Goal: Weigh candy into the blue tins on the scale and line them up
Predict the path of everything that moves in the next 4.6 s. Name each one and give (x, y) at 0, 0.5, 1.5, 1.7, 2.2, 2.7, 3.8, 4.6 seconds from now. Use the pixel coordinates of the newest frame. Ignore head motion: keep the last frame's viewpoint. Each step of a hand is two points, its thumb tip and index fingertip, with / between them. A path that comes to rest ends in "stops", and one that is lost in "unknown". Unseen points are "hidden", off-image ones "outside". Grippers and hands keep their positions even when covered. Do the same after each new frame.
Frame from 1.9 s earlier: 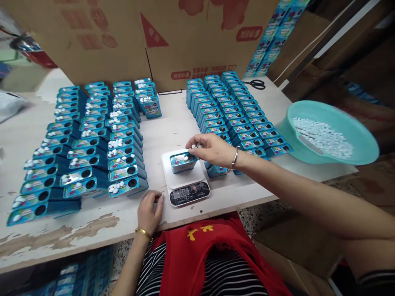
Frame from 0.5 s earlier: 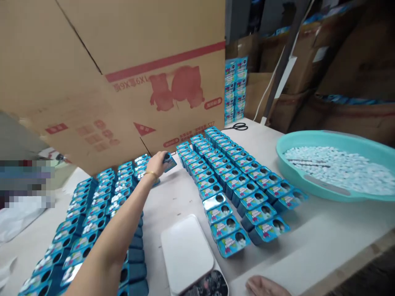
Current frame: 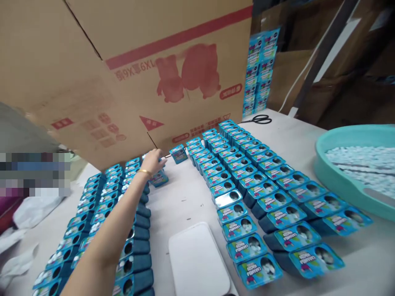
blue candy tin: (159, 178) (162, 181) (202, 265) (202, 265) (202, 265) (202, 265) (202, 265) (210, 268)
few white candies: hidden hidden outside outside (224, 283) (212, 263) hidden hidden
left hand: (168, 162)/(166, 156) (162, 181)/(163, 181) outside outside outside outside/(180, 283) outside/(198, 294) (219, 284)/(218, 262)

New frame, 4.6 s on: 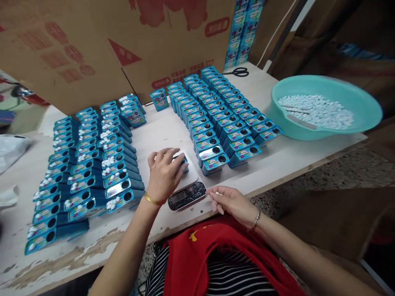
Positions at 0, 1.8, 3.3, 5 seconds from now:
blue candy tin: (181, 164) (176, 167) (176, 167) (158, 118)
left hand: (186, 166)/(186, 156) (161, 214)/(159, 208) (162, 215)/(161, 211) (154, 115)/(152, 112)

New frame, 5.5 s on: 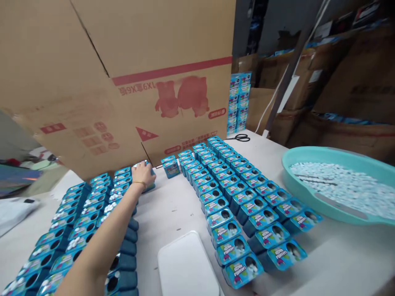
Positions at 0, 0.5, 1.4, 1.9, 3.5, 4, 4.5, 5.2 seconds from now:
blue candy tin: (149, 183) (149, 185) (188, 262) stops
left hand: (155, 174)/(152, 168) (152, 183)/(151, 183) outside outside unknown

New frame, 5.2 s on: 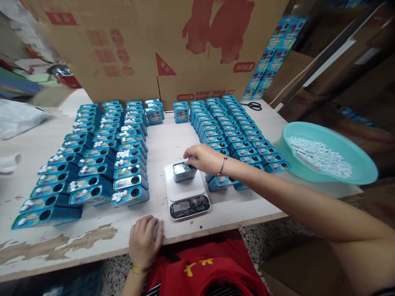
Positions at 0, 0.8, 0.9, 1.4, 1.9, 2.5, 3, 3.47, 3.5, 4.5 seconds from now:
blue candy tin: (185, 171) (185, 171) (185, 171) (186, 169) (179, 161) (173, 162) stops
handful of white candies: hidden (234, 217) (236, 219) hidden hidden (220, 213) (225, 215) (226, 218) (226, 219) hidden
left hand: (161, 223)/(158, 221) (164, 219)/(162, 214) (167, 211)/(166, 205) (186, 165)/(185, 165) (191, 156)/(190, 154) (202, 175)/(202, 176) (202, 205)/(202, 206) (195, 177)/(195, 178) (192, 169)/(191, 169) (160, 224)/(163, 222)
right hand: (186, 162)/(184, 161) (228, 198)/(227, 204) (229, 203)/(229, 206) (212, 194)/(205, 194) (198, 187)/(192, 190) (215, 198)/(208, 204) (219, 201)/(213, 205) (221, 206)/(214, 207) (221, 207)/(214, 208) (174, 159)/(174, 157)

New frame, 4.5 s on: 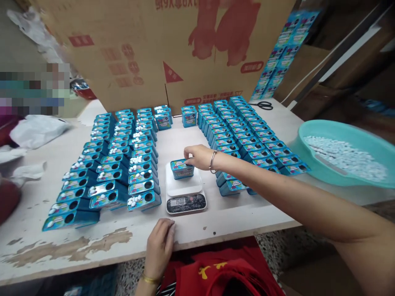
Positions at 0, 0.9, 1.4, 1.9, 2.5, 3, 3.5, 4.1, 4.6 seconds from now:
blue candy tin: (182, 169) (182, 169) (182, 169) (182, 169) (188, 145) (191, 121) (194, 123) stops
blue candy tin: (164, 121) (164, 121) (164, 121) (164, 121) (164, 121) (164, 121) (164, 121) (190, 171) (186, 171)
left hand: (174, 228)/(176, 226) (170, 224)/(170, 218) (176, 225)/(173, 208) (172, 216)/(169, 203) (187, 146)/(189, 139) (191, 121)/(191, 115) (168, 118)/(168, 115) (195, 169)/(191, 168) (185, 213)/(185, 210)
right hand: (185, 163)/(185, 161) (190, 149)/(195, 156) (206, 162)/(203, 156) (199, 161)/(201, 166) (221, 210)/(219, 214) unknown

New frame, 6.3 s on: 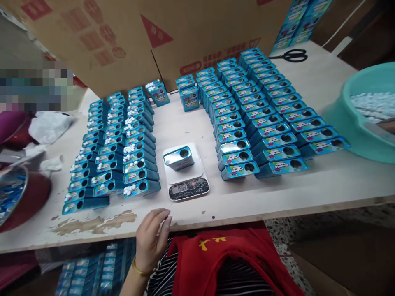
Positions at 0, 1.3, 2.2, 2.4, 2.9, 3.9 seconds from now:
left hand: (167, 220)/(171, 215) (182, 166)/(171, 154) (180, 169)/(172, 160) (179, 168)/(169, 156) (149, 169)/(141, 157) (164, 172)/(159, 159)

